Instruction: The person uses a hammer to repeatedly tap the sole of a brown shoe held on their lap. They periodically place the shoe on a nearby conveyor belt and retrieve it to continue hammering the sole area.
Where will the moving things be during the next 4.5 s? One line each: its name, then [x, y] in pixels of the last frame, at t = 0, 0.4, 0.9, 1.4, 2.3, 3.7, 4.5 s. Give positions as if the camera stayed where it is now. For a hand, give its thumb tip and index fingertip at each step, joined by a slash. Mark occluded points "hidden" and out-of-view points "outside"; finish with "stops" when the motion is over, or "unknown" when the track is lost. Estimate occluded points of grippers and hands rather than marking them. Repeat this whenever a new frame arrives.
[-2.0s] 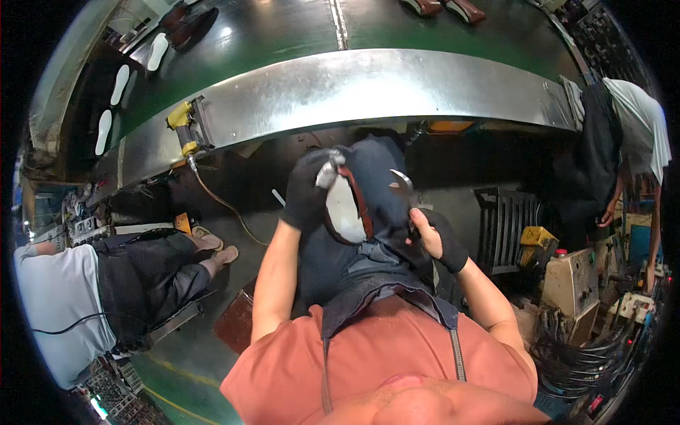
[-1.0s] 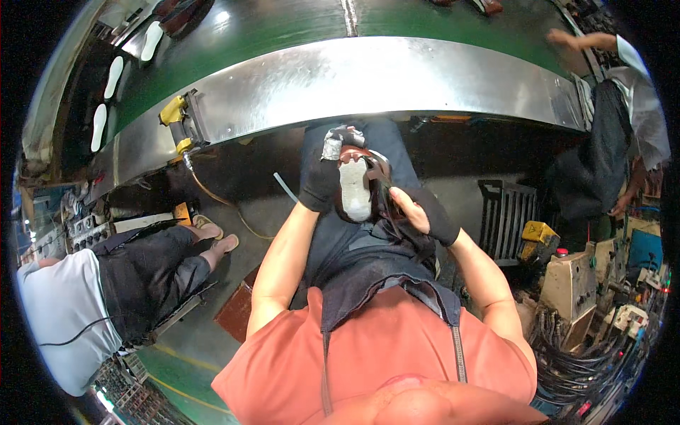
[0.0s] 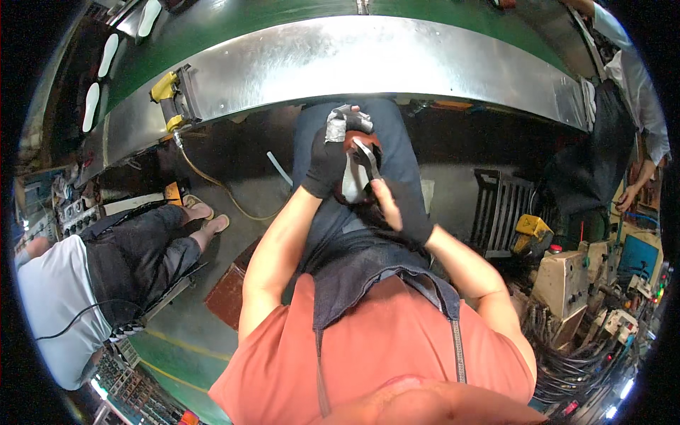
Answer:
metal lasting pliers with hammer head: [369, 166] [363, 168] hidden hidden [390, 143] [385, 190] [387, 190]
brown leather shoe with white sole: [358, 167] [358, 169] [323, 211] [342, 212] [357, 175] [362, 177] [354, 154]
left hand: [342, 115]/[365, 116] [339, 123]/[358, 114] [357, 247]/[335, 216] [354, 204]/[350, 172] [357, 202]/[342, 172] [346, 201]/[350, 192] [317, 221]/[306, 202]
right hand: [374, 185]/[374, 195] [365, 188]/[363, 198] [376, 276]/[361, 258] [388, 261]/[379, 244] [401, 153]/[420, 167] [396, 192]/[401, 212] [396, 198]/[402, 213]

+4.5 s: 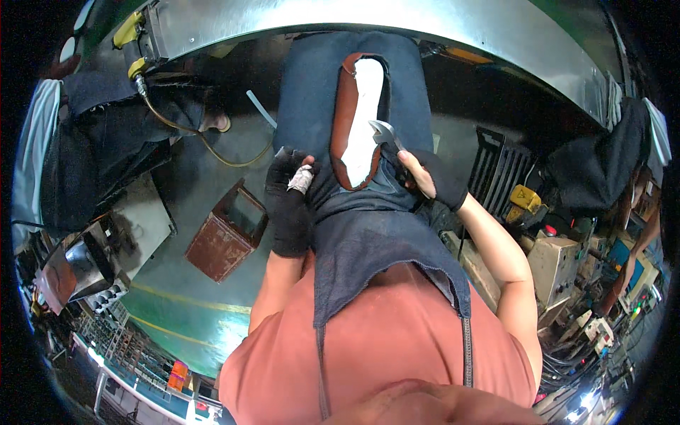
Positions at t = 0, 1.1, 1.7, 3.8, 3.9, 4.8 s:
metal lasting pliers with hammer head: [389, 143] [409, 103] [442, 91] [412, 117] [412, 117] [401, 121]
brown leather shoe with white sole: [360, 121] [360, 121] [360, 121] [379, 113] [379, 113] [362, 115]
left hand: [304, 176]/[292, 152] [341, 207]/[329, 155] [341, 185]/[358, 154] [377, 180]/[345, 140] [378, 179]/[345, 138] [352, 165]/[352, 153]
right hand: [399, 154]/[403, 171] [376, 178]/[362, 173] [388, 170]/[370, 174] [383, 149]/[392, 135] [383, 149]/[392, 135] [398, 151]/[397, 155]

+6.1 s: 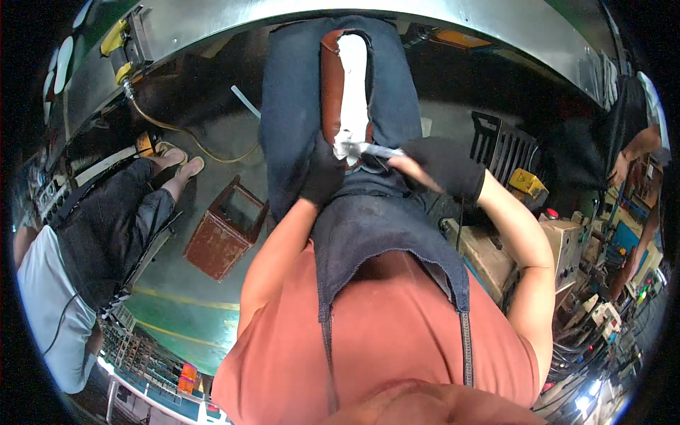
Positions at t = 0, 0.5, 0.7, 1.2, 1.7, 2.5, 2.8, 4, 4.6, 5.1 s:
metal lasting pliers with hammer head: [372, 151] [372, 139] [411, 129] [402, 115] [376, 112] [384, 99] [397, 97] [395, 93] [379, 79] [381, 86]
brown leather shoe with white sole: [347, 96] [354, 104] [288, 142] [369, 89] [357, 83] [368, 89] [370, 81] hidden hidden hidden
left hand: [344, 146]/[342, 132] [341, 159]/[326, 135] [272, 140]/[249, 100] [359, 129]/[335, 92] [353, 109]/[325, 84] [338, 78]/[355, 74] [373, 92]/[352, 66] outside unknown
right hand: [391, 167]/[406, 167] [389, 156]/[400, 152] [423, 151]/[426, 160] [413, 134]/[420, 139] [398, 121]/[413, 112] [398, 111]/[411, 128] [414, 118]/[430, 117] [394, 101]/[388, 123] [383, 85]/[380, 112] [381, 94]/[380, 116]

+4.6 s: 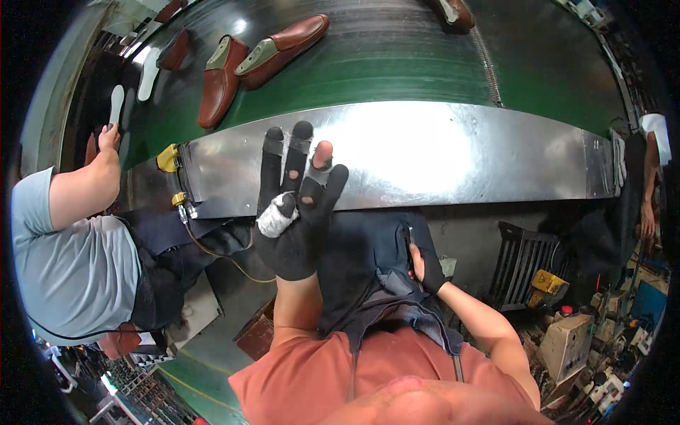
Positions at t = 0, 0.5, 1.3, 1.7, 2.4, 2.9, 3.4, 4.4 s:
metal lasting pliers with hammer head: [410, 236] [411, 242] [451, 228] [447, 232] [452, 238] [455, 239] [460, 250] [454, 190]
left hand: [286, 199]/[270, 132] [280, 276]/[265, 205] [367, 311]/[361, 277] [384, 313]/[384, 271] [382, 320]/[381, 282] [390, 323]/[392, 281] [374, 307]/[348, 276] [357, 256]/[337, 210]
right hand: [412, 244]/[410, 264] [411, 251]/[410, 266] [389, 302]/[378, 282] [383, 308]/[370, 296] [384, 312]/[376, 299] [383, 313]/[382, 295] [384, 316]/[385, 299] [396, 249]/[394, 245]

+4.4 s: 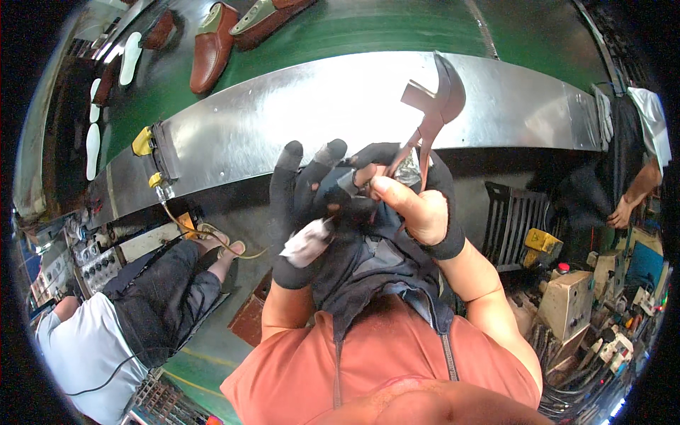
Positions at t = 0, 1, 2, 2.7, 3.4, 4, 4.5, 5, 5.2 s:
metal lasting pliers with hammer head: [433, 117] [401, 214] [417, 246] [372, 246] [372, 285] [378, 244] [383, 208] [401, 213] [401, 204]
brown leather shoe with white sole: [271, 17] [289, 11] [357, 259] [367, 252] [364, 295] [375, 288] [365, 244] [378, 233] [381, 221]
left hand: [334, 195]/[309, 145] [276, 29]/[265, 21] [344, 209]/[351, 197] [333, 198]/[370, 201] [371, 280]/[367, 243] [358, 255]/[371, 235] [364, 226]/[365, 211] [373, 207]/[368, 193] [384, 197]/[375, 181]
right hand: [377, 184]/[375, 182] [396, 236]/[400, 230] [411, 274]/[412, 274] [385, 264]/[382, 266] [376, 292]/[371, 285] [398, 304]/[399, 288] [397, 206]/[386, 218] [410, 217]/[419, 218] [414, 212]/[432, 207]

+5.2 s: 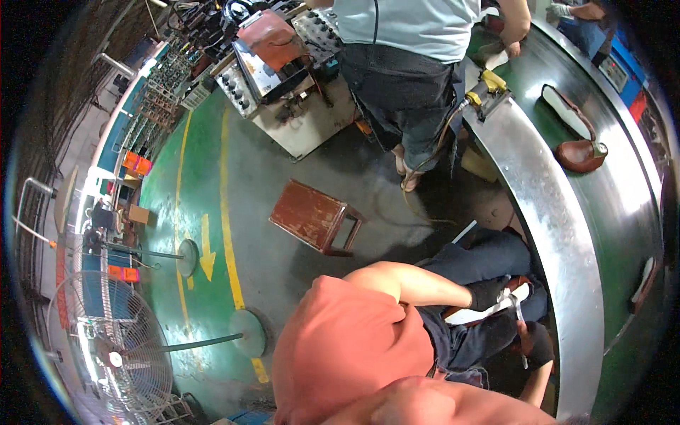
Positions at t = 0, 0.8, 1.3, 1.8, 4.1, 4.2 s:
metal lasting pliers with hammer head: [517, 310] [488, 317] [463, 325] [495, 328] [494, 307] [483, 301]
brown leather shoe with white sole: [490, 303] [481, 293] [482, 294] [475, 296] [490, 294] [492, 296]
left hand: [508, 297]/[512, 286] [465, 304]/[466, 300] [463, 314]/[468, 301] [448, 304]/[459, 285] [492, 303]/[505, 283] [489, 308]/[505, 288]
right hand: [520, 321]/[518, 334] [484, 331]/[480, 340] [463, 338]/[464, 343] [489, 343]/[480, 348] [495, 327]/[500, 338] [496, 326]/[501, 335]

